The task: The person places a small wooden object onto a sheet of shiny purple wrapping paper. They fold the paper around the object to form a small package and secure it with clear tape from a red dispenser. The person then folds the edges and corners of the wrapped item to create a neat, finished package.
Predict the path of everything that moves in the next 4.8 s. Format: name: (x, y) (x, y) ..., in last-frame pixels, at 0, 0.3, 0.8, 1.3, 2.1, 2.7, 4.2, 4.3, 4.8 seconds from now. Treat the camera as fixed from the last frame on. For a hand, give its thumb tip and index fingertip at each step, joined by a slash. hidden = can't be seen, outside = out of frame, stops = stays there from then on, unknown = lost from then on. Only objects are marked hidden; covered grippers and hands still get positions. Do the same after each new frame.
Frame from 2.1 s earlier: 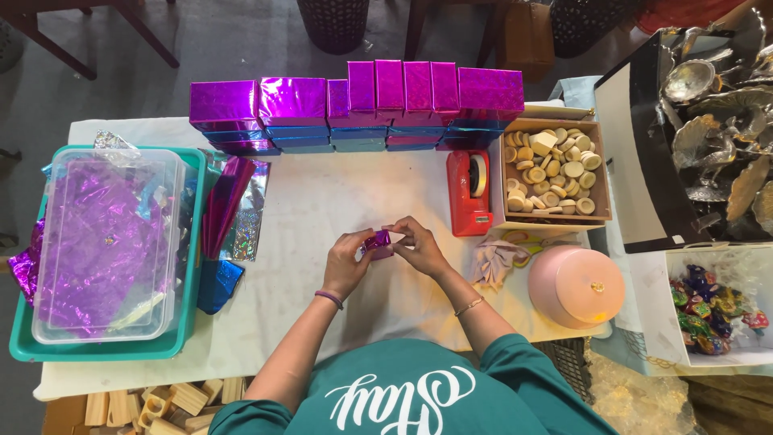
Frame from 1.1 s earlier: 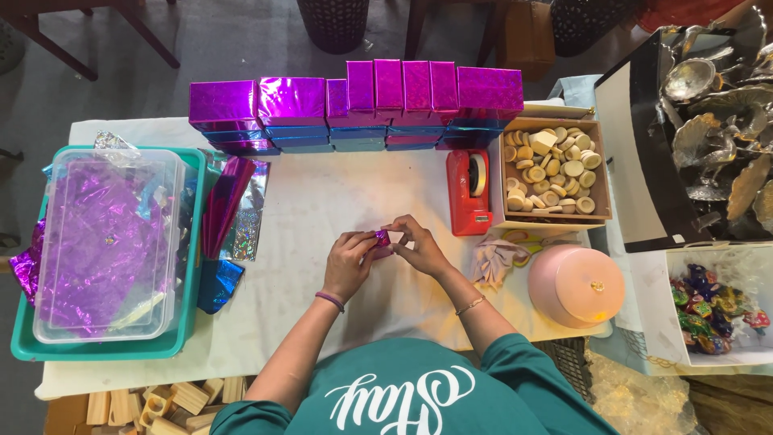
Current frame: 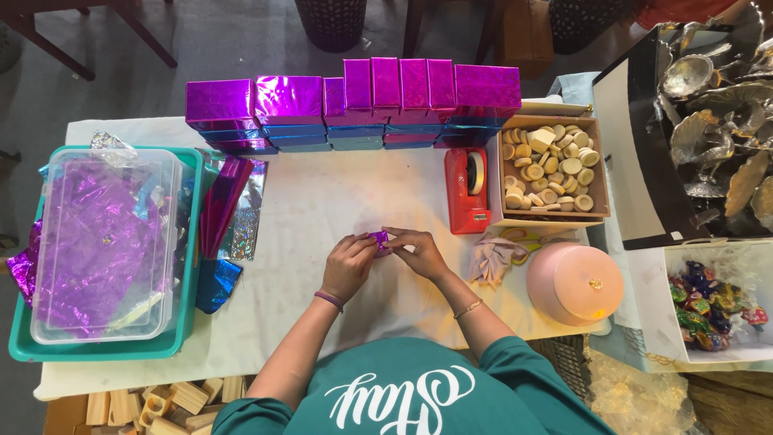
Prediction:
left hand: (371, 254)/(375, 245) (377, 239)/(371, 230) (380, 253)/(377, 240) (383, 255)/(378, 238) (383, 250)/(377, 234) (384, 260)/(378, 240) (377, 254)/(368, 239) stops
right hand: (393, 249)/(386, 244) (393, 251)/(385, 245) (393, 251)/(387, 247) (393, 253)/(389, 248) (388, 249)/(386, 245) (492, 205)/(494, 202) (479, 222)/(491, 215) (477, 221)/(485, 219) (461, 243)/(462, 237)

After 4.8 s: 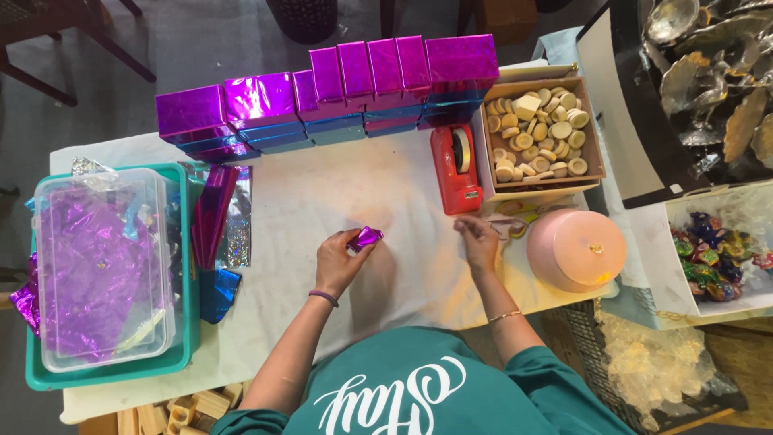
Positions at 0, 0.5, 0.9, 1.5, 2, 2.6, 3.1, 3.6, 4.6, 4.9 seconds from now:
left hand: (373, 243)/(363, 232) (374, 238)/(368, 234) (378, 242)/(370, 233) (380, 242)/(371, 233) (380, 242)/(372, 232) (378, 241)/(373, 233) (378, 244)/(373, 234) (373, 243)/(359, 212) (357, 238)/(357, 225) (353, 228)/(343, 231)
right hand: (461, 224)/(461, 218) (394, 246)/(392, 242) (384, 237)/(394, 222) (385, 236)/(400, 226) (384, 235)/(399, 225) (383, 236)/(396, 224) (385, 239)/(398, 233) (399, 246)/(400, 244) (386, 253)/(386, 228) (389, 251)/(392, 230)

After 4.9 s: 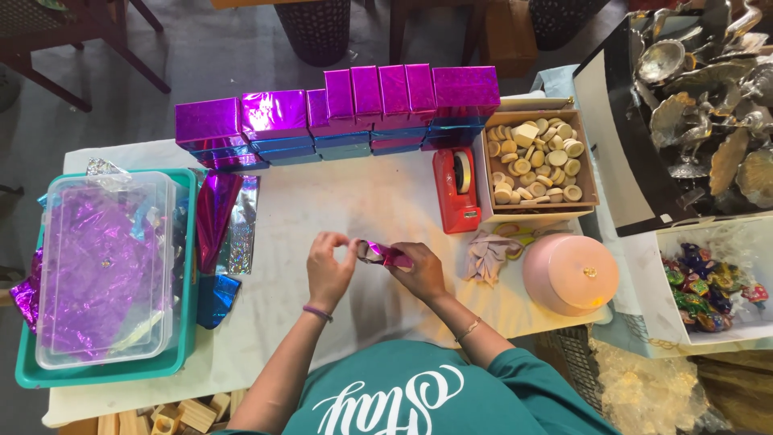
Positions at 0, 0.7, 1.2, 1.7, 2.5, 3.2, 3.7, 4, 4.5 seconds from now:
small wooden block in shiny purple wrapping paper: (382, 255) (395, 264) (391, 244) (371, 245) (359, 230) stops
left hand: (356, 241)/(347, 243) (391, 271)/(378, 266) (381, 265)/(359, 224) (365, 244)/(365, 238) (353, 227)/(352, 225) (350, 226)/(353, 225) (338, 239)/(347, 226) (355, 245)/(341, 220) (347, 232)/(335, 207)
right hand: (389, 265)/(393, 245) (400, 276)/(406, 256) (391, 266)/(396, 245) (371, 257)/(370, 236) (358, 236)/(357, 220) (358, 233)/(358, 225) stops

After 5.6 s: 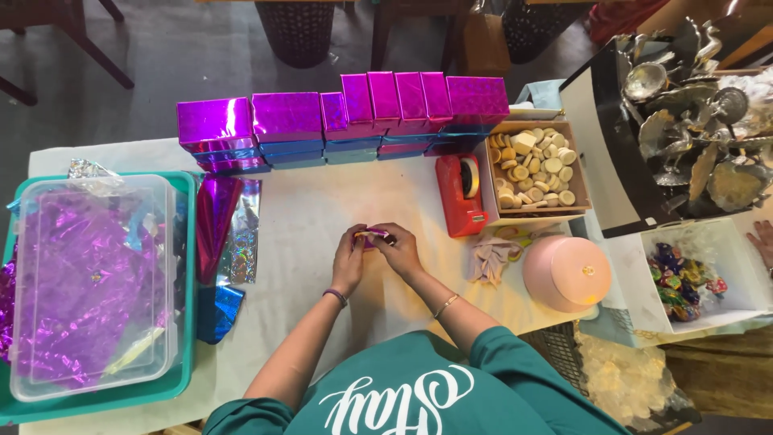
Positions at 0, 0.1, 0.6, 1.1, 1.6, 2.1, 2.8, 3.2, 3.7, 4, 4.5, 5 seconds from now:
left hand: (361, 237)/(363, 226) (360, 236)/(362, 223) (339, 237)/(346, 217) (362, 236)/(364, 229) (364, 236)/(355, 222) (365, 236)/(350, 217) (363, 239)/(343, 217) (367, 237)/(354, 222) (370, 238)/(361, 230) (367, 237)/(363, 227) (368, 235)/(366, 229) (372, 238)/(369, 226)
right hand: (371, 236)/(371, 229) (371, 237)/(372, 229) (372, 234)/(372, 227) (372, 233)/(371, 227) (372, 236)/(374, 229) (372, 232)/(374, 227) (374, 232)/(374, 225) (376, 233)/(374, 225) (367, 244)/(369, 199) (380, 229)/(389, 188) (378, 237)/(375, 225) (378, 238)/(377, 228)

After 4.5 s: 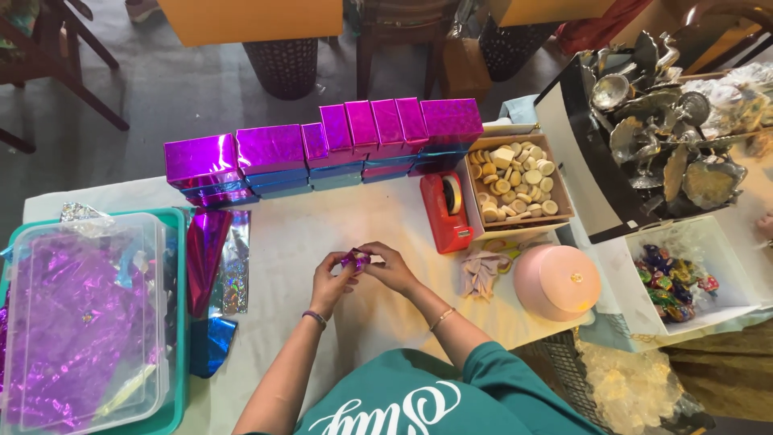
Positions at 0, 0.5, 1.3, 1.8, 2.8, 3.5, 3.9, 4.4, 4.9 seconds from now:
right hand: (363, 263)/(360, 252) (363, 264)/(362, 254) (376, 253)/(370, 251) (377, 255)/(372, 247) (370, 256)/(374, 257) (366, 259)/(365, 250) (364, 262)/(360, 257) (364, 258)/(360, 254) (363, 273)/(359, 261)

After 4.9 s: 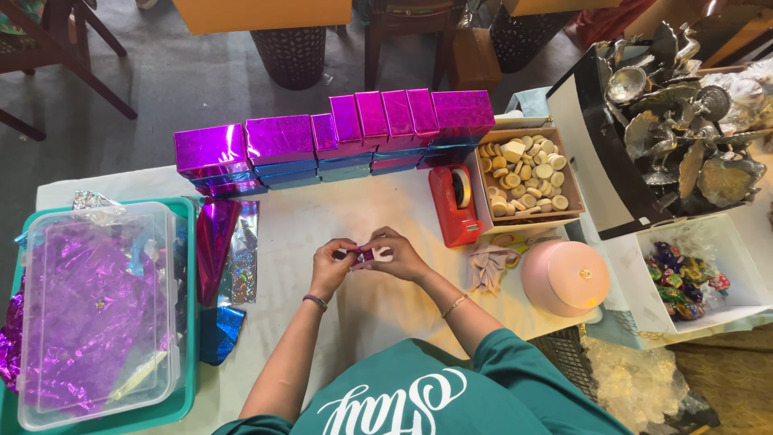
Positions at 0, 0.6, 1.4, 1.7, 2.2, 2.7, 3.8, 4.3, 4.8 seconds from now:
left hand: (354, 252)/(357, 248) (356, 252)/(359, 249) (355, 265)/(358, 250) (349, 267)/(357, 257) (351, 272)/(359, 261) (351, 269)/(350, 244) (355, 252)/(355, 248) (361, 256)/(357, 248) (362, 251)/(350, 242)
right hand: (368, 264)/(364, 251) (371, 251)/(367, 247) (373, 259)/(369, 251) (374, 261)/(372, 256) (368, 264)/(380, 257) (372, 262)/(381, 256) (374, 251)/(375, 235) (368, 256)/(370, 237) (362, 260)/(366, 241)

